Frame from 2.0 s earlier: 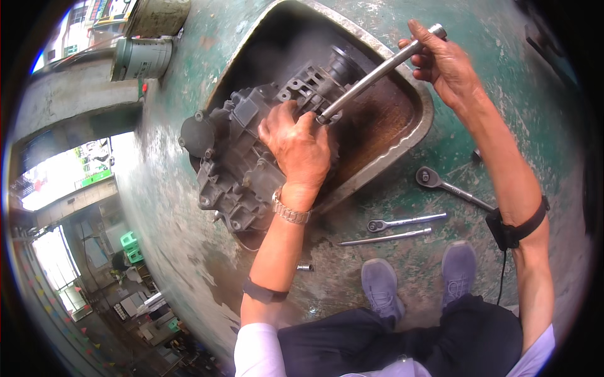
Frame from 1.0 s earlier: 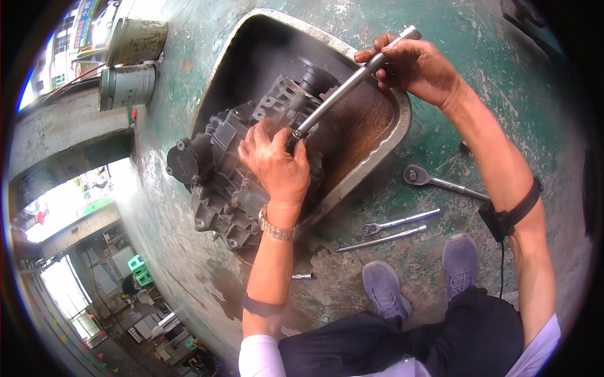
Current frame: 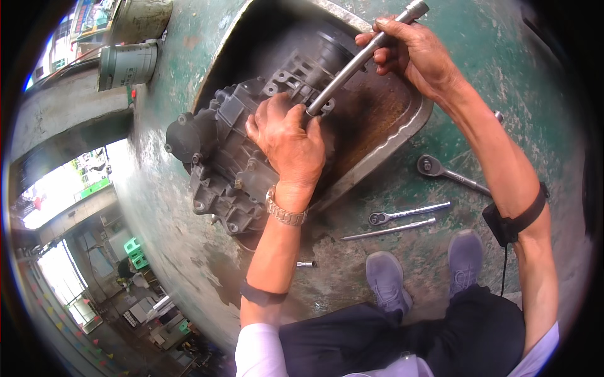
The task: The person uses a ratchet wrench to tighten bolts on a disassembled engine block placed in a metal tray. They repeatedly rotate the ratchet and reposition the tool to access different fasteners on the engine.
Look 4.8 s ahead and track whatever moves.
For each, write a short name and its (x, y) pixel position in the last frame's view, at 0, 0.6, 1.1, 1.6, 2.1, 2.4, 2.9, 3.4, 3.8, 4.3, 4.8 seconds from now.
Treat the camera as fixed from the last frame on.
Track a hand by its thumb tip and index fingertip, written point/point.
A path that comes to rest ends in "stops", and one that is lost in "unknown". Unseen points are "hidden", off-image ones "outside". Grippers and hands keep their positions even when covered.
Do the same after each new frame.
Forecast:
long steel socket extension bar: (363, 57) (365, 60) (359, 63) (355, 66) (356, 66) (359, 64) (360, 64) (370, 67) stops
large steel ratchet wrench: (465, 181) (465, 181) (465, 181) (465, 181) (465, 181) (465, 181) (456, 186) (505, 120) (492, 85) (494, 75) (518, 99)
left hand: (315, 122)/(306, 111) (311, 122)/(301, 112) (312, 118)/(300, 112) (311, 115)/(297, 112) (312, 114)/(296, 112) (315, 113)/(298, 111) (314, 113)/(296, 107) (422, 47)/(405, 18) (410, 49)/(405, 28) (410, 49)/(404, 31) (419, 49)/(411, 32)
right hand: (382, 21)/(372, 31) (379, 34)/(368, 42) (464, 68)/(456, 64) (462, 83)/(453, 75) (432, 52)/(425, 30) (456, 164)/(454, 148) (446, 180)/(446, 169) (478, 101)/(481, 99) (462, 77)/(465, 64) (464, 72)/(466, 56) (480, 69)/(471, 55)

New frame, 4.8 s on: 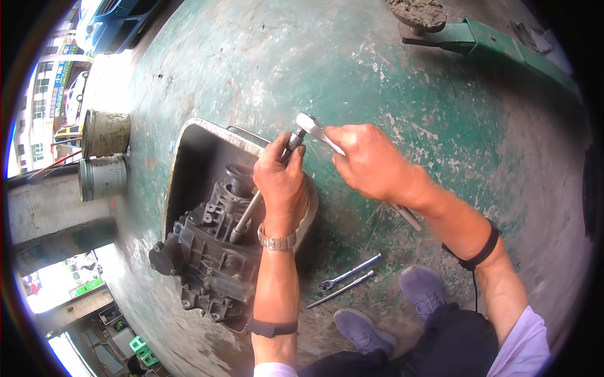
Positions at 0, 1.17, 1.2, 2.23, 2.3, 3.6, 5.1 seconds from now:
long steel socket extension bar: (264, 187) (264, 185) (264, 184) (262, 187) (262, 186) (264, 185) (275, 173)
large steel ratchet wrench: (362, 170) (357, 159) (358, 155) (345, 151) (345, 151) (342, 146) (357, 131)
left hand: (300, 149)/(290, 137) (302, 140)/(291, 129) (302, 139)/(291, 128) (300, 139)/(289, 130) (299, 140)/(289, 129) (298, 135)/(291, 125) (308, 135)/(295, 144)
right hand: (340, 150)/(331, 141) (336, 147)/(328, 135) (338, 145)/(327, 132) (333, 146)/(320, 121) (330, 145)/(318, 120) (314, 134)/(307, 126) (382, 151)/(383, 168)

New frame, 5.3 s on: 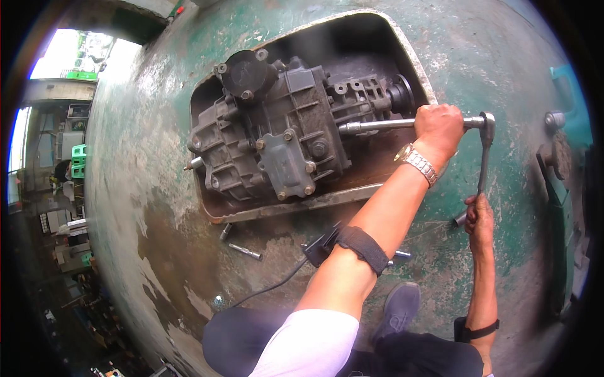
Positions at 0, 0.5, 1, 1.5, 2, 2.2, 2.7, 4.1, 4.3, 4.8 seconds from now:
long steel socket extension bar: (413, 123) (414, 123) (413, 122) (409, 121) (405, 125) (405, 125) (406, 126) (414, 125) (418, 124) (426, 124)
large steel ratchet wrench: (485, 165) (487, 164) (485, 164) (478, 159) (477, 168) (478, 168) (485, 169) (519, 132) stops
right hand: (483, 194)/(470, 203) (487, 195)/(473, 208) (485, 192)/(472, 207) (462, 175)/(459, 188) (465, 195)/(463, 197) (469, 198)/(466, 201) (482, 207)/(476, 206) (534, 117)/(528, 132) (535, 115)/(528, 130) (542, 123)/(533, 134)

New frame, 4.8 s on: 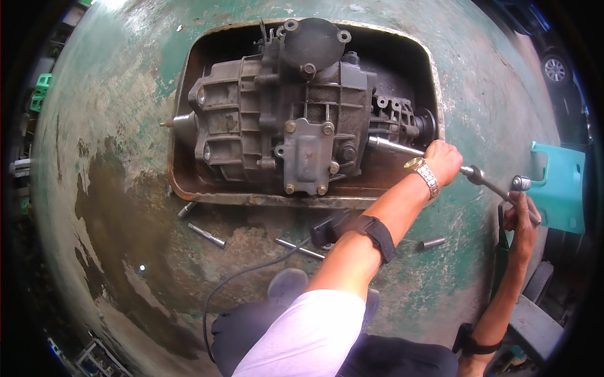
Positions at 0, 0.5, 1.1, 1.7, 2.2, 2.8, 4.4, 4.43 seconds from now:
large steel ratchet wrench: (502, 193) (512, 170) (518, 179) (511, 194) (496, 210) (470, 200) stops
left hand: (447, 166)/(447, 167) (450, 167)/(452, 168) (455, 157)/(455, 161) (451, 156)/(452, 159) (449, 156)/(450, 158) (449, 158)/(449, 154) stops
right hand: (524, 192)/(512, 195) (534, 147)/(526, 165) (536, 170)/(526, 174) (525, 194)/(515, 192) (510, 260)/(502, 219) (454, 228)/(462, 220) (485, 173)/(467, 188) (485, 173)/(466, 188)

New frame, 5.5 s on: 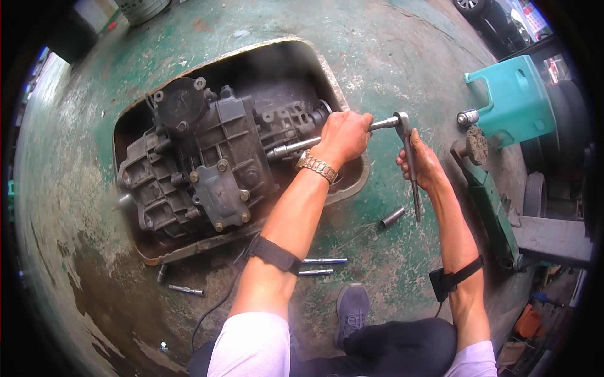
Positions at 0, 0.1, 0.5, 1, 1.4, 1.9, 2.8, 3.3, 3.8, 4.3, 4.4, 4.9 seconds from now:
large steel ratchet wrench: (412, 164) (411, 164) (407, 163) (412, 164) (415, 166) (417, 164) (400, 165) (396, 153) (397, 158) stops
right hand: (414, 129)/(402, 152) (414, 130)/(401, 153) (406, 137)/(397, 152) (405, 143)/(400, 151) (417, 154)/(405, 162) (420, 152)/(408, 164) (393, 175)/(388, 180) (386, 159)/(386, 162) (385, 163)/(386, 169) (382, 168)/(382, 169) (383, 168)/(383, 168) (386, 158)/(386, 165)

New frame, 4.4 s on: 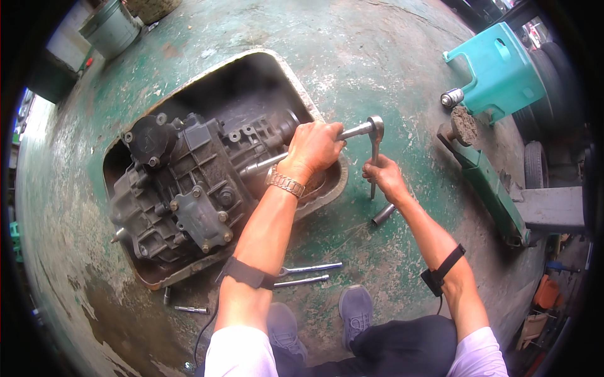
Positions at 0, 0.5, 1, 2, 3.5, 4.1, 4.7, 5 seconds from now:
large steel ratchet wrench: (376, 156) (377, 157) (376, 157) (379, 159) (369, 164) (368, 163) (364, 157) (361, 160)
left hand: (341, 143)/(336, 138) (341, 144)/(335, 138) (340, 144)/(334, 139) (341, 144)/(335, 138) (332, 148)/(324, 142) (327, 147)/(322, 142) stops
right hand: (367, 165)/(367, 165) (368, 155)/(370, 161) (391, 138)/(370, 159) (387, 137)/(371, 162) (375, 143)/(356, 159) (370, 142)/(355, 165) (371, 141)/(358, 166) (368, 150)/(356, 156)

